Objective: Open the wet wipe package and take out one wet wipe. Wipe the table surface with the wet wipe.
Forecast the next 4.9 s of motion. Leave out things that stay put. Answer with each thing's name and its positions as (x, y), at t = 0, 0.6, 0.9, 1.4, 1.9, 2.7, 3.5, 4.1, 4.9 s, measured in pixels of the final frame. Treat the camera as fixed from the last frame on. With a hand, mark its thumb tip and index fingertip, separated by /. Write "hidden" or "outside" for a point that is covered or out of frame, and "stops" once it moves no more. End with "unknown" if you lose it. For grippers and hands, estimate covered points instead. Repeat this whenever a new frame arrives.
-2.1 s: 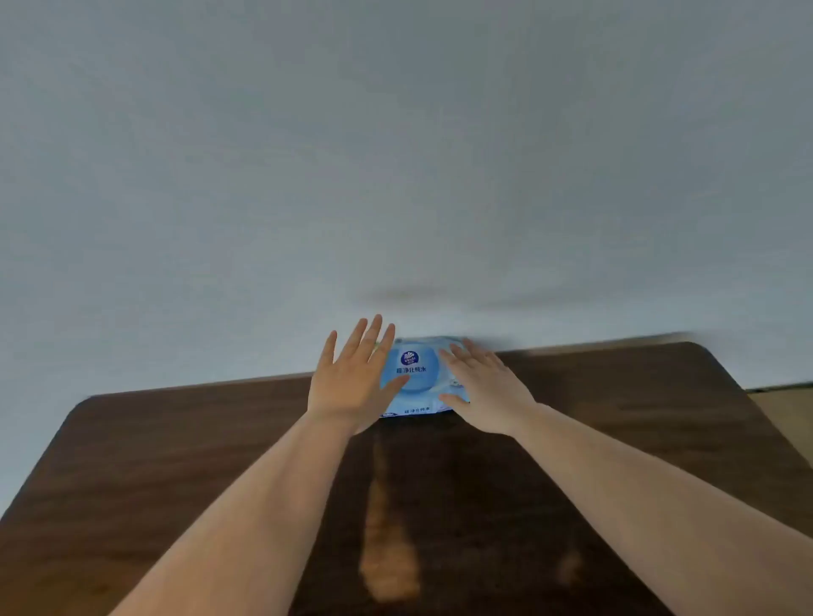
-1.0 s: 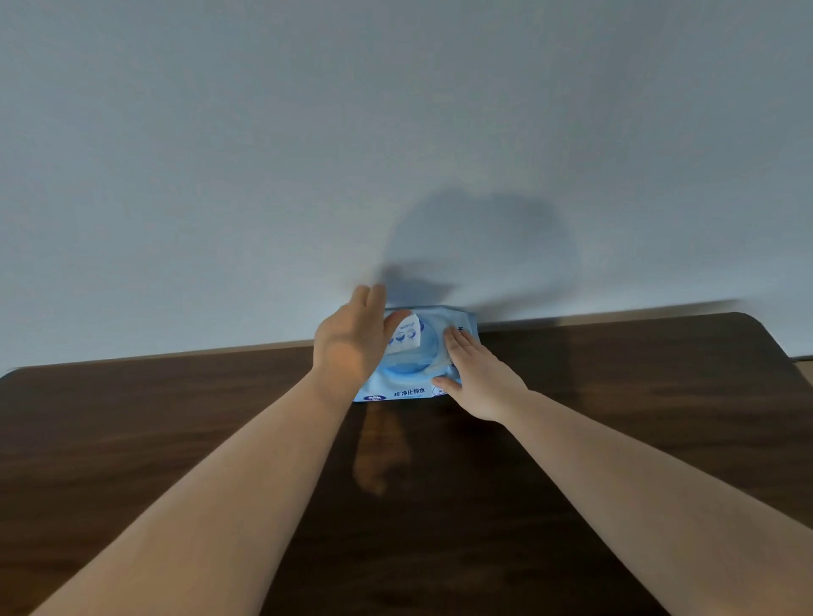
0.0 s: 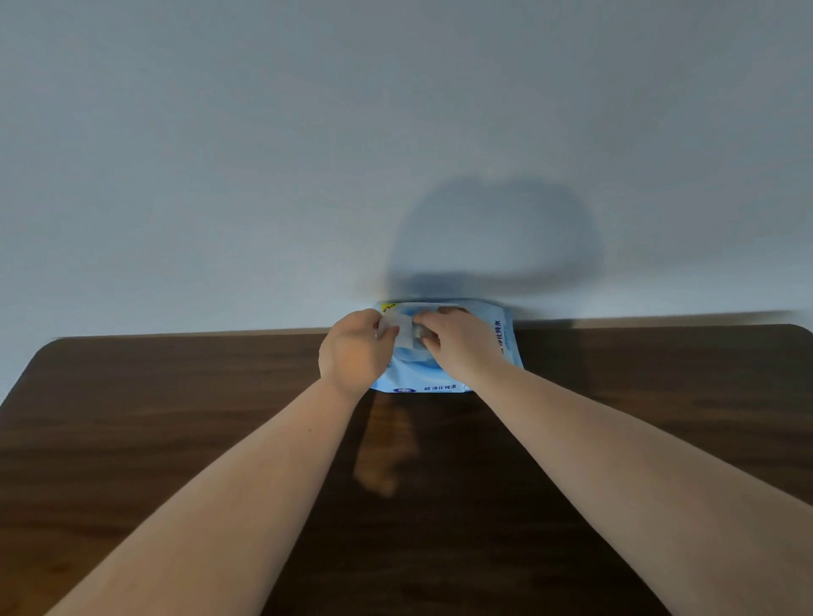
white wet wipe: hidden (436, 321) (449, 308) (434, 330) (388, 330) (347, 426) (72, 474) (220, 463) (671, 438)
left hand: (387, 324)/(373, 341) (379, 324)/(370, 338) (440, 313)/(415, 303) (373, 327)/(369, 298) (326, 307)/(316, 273) (187, 515)/(168, 463) (113, 604)/(36, 555) (106, 606)/(49, 553) (568, 514)/(535, 433)
right hand: (423, 328)/(416, 313) (460, 302)/(461, 306) (484, 289)/(482, 292) (498, 301)/(479, 290) (433, 275)/(425, 254) (299, 451)/(321, 404) (21, 534)/(36, 477) (177, 509)/(191, 454) (622, 445)/(636, 407)

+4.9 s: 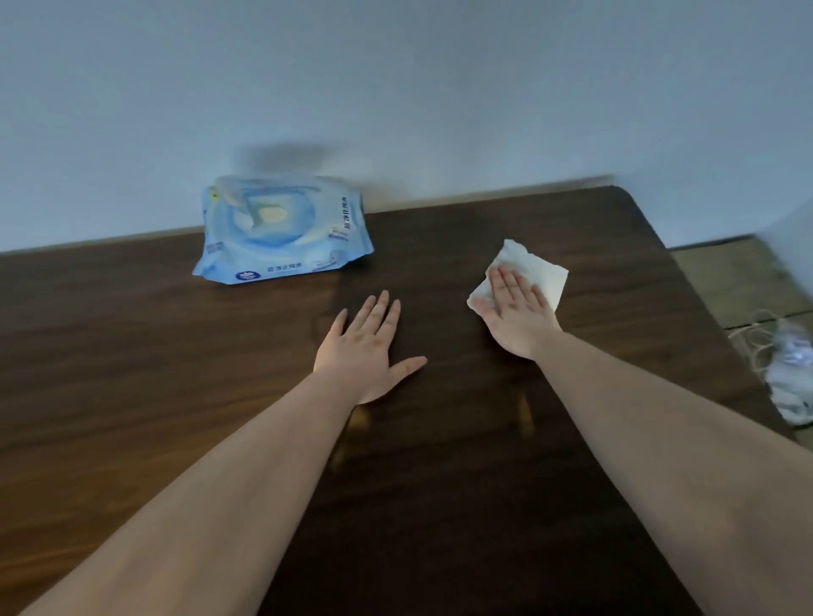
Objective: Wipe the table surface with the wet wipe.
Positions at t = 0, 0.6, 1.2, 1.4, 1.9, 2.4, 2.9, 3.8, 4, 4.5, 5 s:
white wet wipe: (518, 285) (646, 301) (434, 313) (316, 322) (60, 354) outside (107, 359) (602, 293) (640, 306) (633, 363) (393, 395)
left hand: (425, 354)/(399, 295) (485, 351)/(449, 295) (325, 395)/(283, 342) (183, 450)/(122, 402) (42, 509)/outside (20, 514)/outside (22, 520)/outside (465, 375)/(434, 309) (480, 373)/(444, 310) (454, 391)/(424, 331) (230, 504)/(168, 435)
right hand: (478, 296)/(493, 266) (601, 300)/(621, 279) (392, 335)/(404, 297) (273, 356)/(286, 312) (10, 404)/(22, 354) outside (65, 407)/(70, 357) (561, 295)/(577, 271) (598, 306)/(615, 284) (584, 363)/(607, 335) (351, 432)/(361, 378)

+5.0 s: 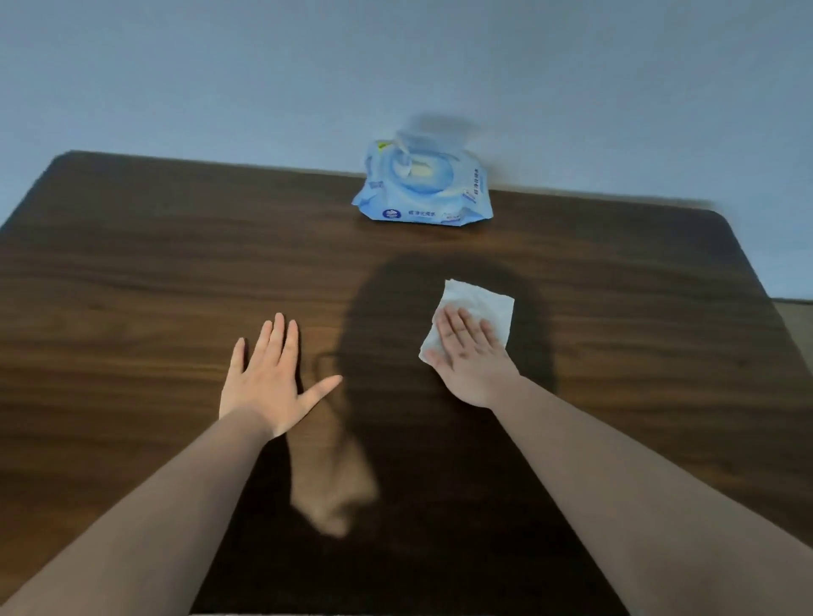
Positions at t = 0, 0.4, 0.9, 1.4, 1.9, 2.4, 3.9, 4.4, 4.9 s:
white wet wipe: (467, 325) (279, 322) (83, 325) (156, 324) (419, 313) (681, 357) (258, 310) (33, 334) (66, 370)
left hand: (338, 371)/(292, 316) (139, 428)/(70, 381) (115, 425)/(43, 380) (100, 433)/(38, 394) (328, 385)/(306, 331) (541, 380)/(521, 319) (95, 442)/(25, 399) (64, 448)/outside (44, 461)/outside
right hand: (430, 346)/(441, 309) (242, 355)/(249, 314) (37, 371)/(43, 328) (121, 369)/(125, 323) (384, 338)/(393, 300) (632, 355)/(651, 332) (218, 342)/(232, 302) outside (17, 420)/(27, 367)

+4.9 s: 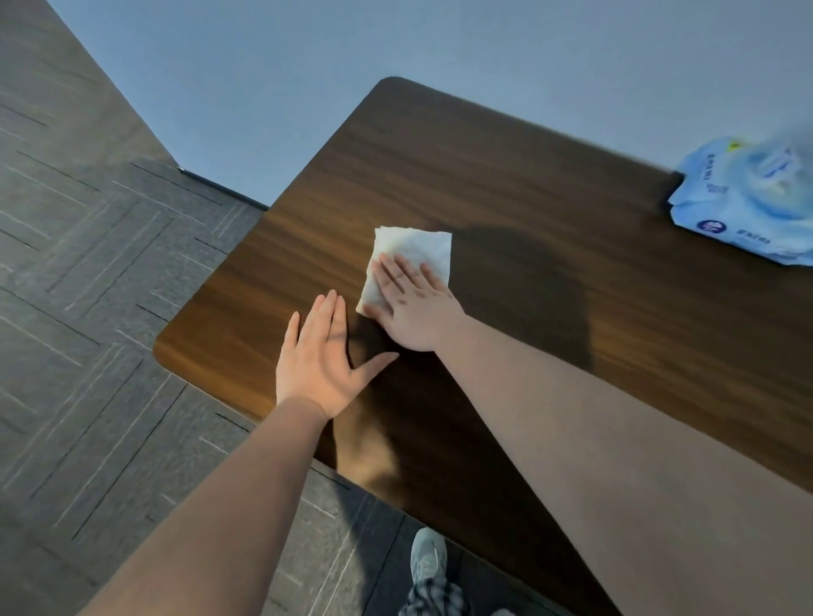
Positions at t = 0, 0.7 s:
white wet wipe: (405, 273) (804, 441)
left hand: (392, 345)/(338, 291) (694, 475)/(661, 383)
right hand: (368, 300)/(375, 258) (742, 442)/(765, 399)

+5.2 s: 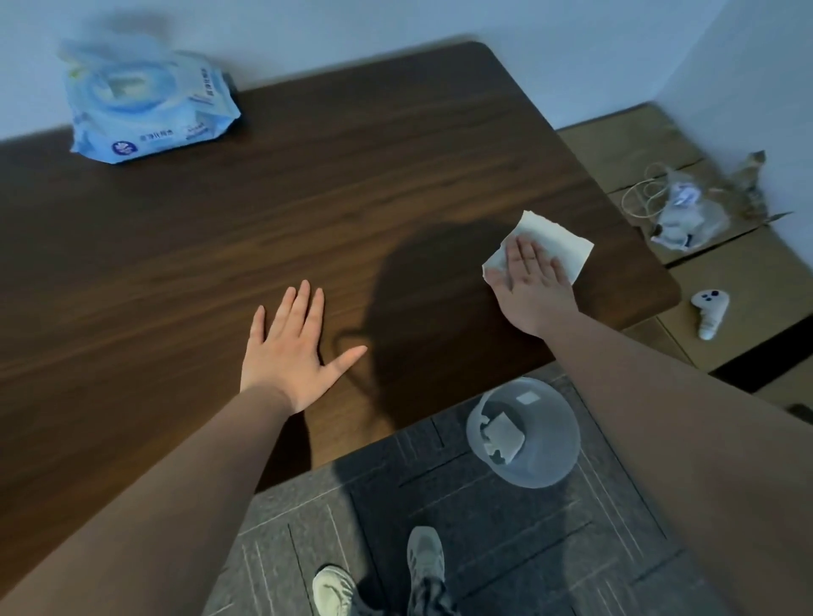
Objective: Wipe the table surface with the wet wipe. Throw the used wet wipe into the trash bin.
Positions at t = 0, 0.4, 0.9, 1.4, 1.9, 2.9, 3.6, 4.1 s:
white wet wipe: (539, 255) (450, 284) (139, 370) outside outside (303, 356) (586, 279) (676, 281)
left hand: (360, 340)/(319, 284) (305, 361)/(267, 306) outside outside outside (202, 447)/(160, 368) (469, 334)/(447, 269) (608, 302)/(588, 241)
right hand: (493, 266)/(513, 236) (404, 306)/(424, 267) (87, 429)/(105, 368) outside outside (258, 401)/(271, 340) (538, 292)/(559, 258) (644, 307)/(653, 281)

